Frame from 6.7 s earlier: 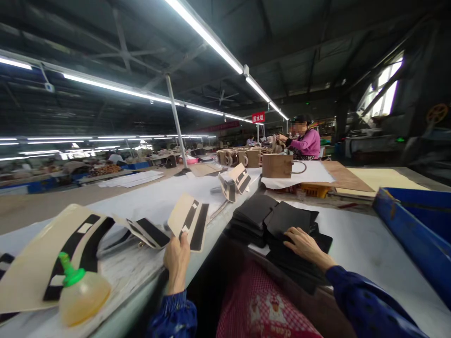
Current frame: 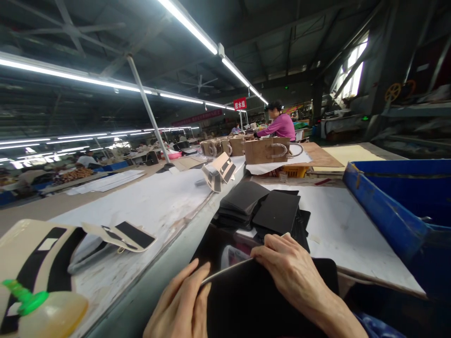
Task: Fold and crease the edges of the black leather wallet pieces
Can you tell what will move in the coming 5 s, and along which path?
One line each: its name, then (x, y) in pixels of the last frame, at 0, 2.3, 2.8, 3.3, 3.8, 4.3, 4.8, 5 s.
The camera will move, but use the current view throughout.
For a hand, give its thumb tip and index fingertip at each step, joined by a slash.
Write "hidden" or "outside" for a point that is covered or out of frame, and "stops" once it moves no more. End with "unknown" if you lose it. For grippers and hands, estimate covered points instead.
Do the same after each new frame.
beige panel with black strips: (225, 271) (257, 250) (258, 251) (258, 259) (265, 262) (268, 262) (274, 258) (275, 256)
black leather piece: (250, 305) (270, 289) (274, 292) (272, 296) (277, 296) (283, 296) (282, 298) (287, 297)
right hand: (259, 249)/(252, 262) (279, 243)/(289, 257) (279, 252)/(288, 268) (278, 252)/(286, 266) (282, 253)/(288, 268) (282, 254)/(289, 272) (283, 257)/(290, 278) (280, 256)/(285, 275)

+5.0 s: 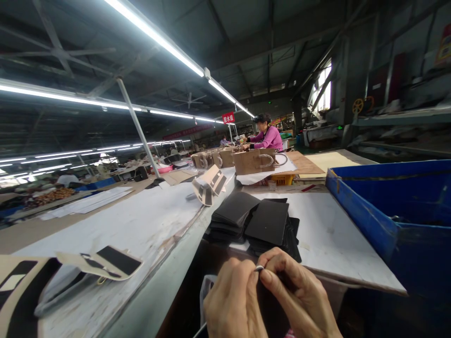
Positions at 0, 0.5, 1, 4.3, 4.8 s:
beige panel with black strips: (258, 269) (252, 318) (226, 274) (228, 290) (257, 293)
black leather piece: (269, 310) (241, 325) (228, 292) (237, 304) (272, 305)
left hand: (248, 271)/(261, 272) (246, 295)/(253, 312) (206, 311)/(224, 274) unknown
right hand: (262, 269)/(269, 288) (234, 299)/(236, 307) (245, 259)/(255, 272) (237, 304)/(243, 287) (291, 314)/(287, 299)

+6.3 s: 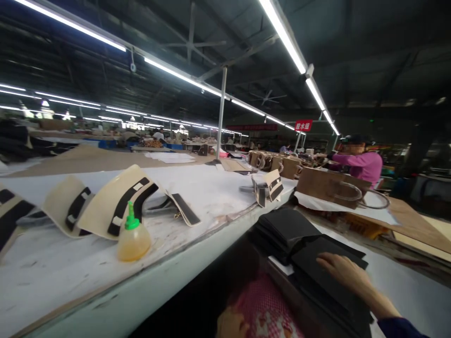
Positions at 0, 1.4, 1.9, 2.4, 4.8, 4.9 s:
beige panel with black strips: (274, 185) (274, 185) (264, 193) (250, 203) (280, 295) (282, 296)
black leather piece: (326, 266) (326, 266) (326, 266) (326, 266) outside outside
right hand: (315, 257)/(316, 259) (239, 197)/(241, 195) unknown

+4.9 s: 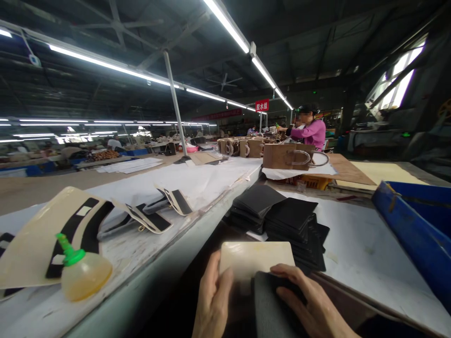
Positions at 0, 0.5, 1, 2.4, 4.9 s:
beige panel with black strips: (252, 263) (242, 281) (246, 278) (225, 291) (247, 269)
black leather piece: (275, 308) (268, 310) (268, 315) (255, 320) (255, 301)
left hand: (230, 263)/(228, 249) (247, 283)/(243, 261) (251, 287)/(254, 260) (250, 302)/(256, 284) (224, 281)/(232, 269)
right hand: (279, 283)/(272, 269) (276, 279)/(262, 273) (281, 282)/(261, 272) (267, 294)/(244, 281) (270, 257)/(257, 262)

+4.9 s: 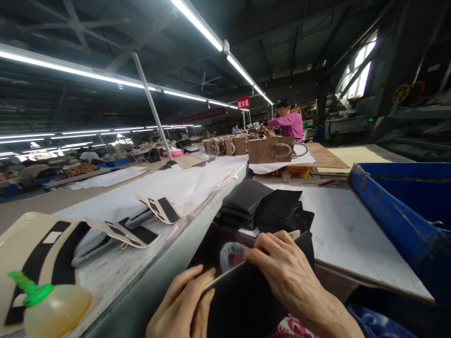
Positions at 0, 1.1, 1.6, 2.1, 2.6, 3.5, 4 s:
beige panel with black strips: (225, 274) (250, 275) (187, 327) (251, 248) (260, 253) (268, 249) (274, 259)
black leather piece: (243, 302) (263, 303) (263, 308) (257, 288) (270, 291) (279, 292) (291, 297)
left hand: (212, 287)/(219, 273) (233, 293)/(242, 292) (243, 276)/(250, 281) (224, 279)/(232, 276) (231, 297)/(244, 273) (244, 285)/(246, 256) unknown
right hand: (253, 255)/(244, 261) (270, 261)/(258, 259) (257, 276)/(253, 273) (280, 246)/(282, 251) (283, 245)/(291, 256) (291, 245)/(298, 257) (294, 251)/(300, 267)

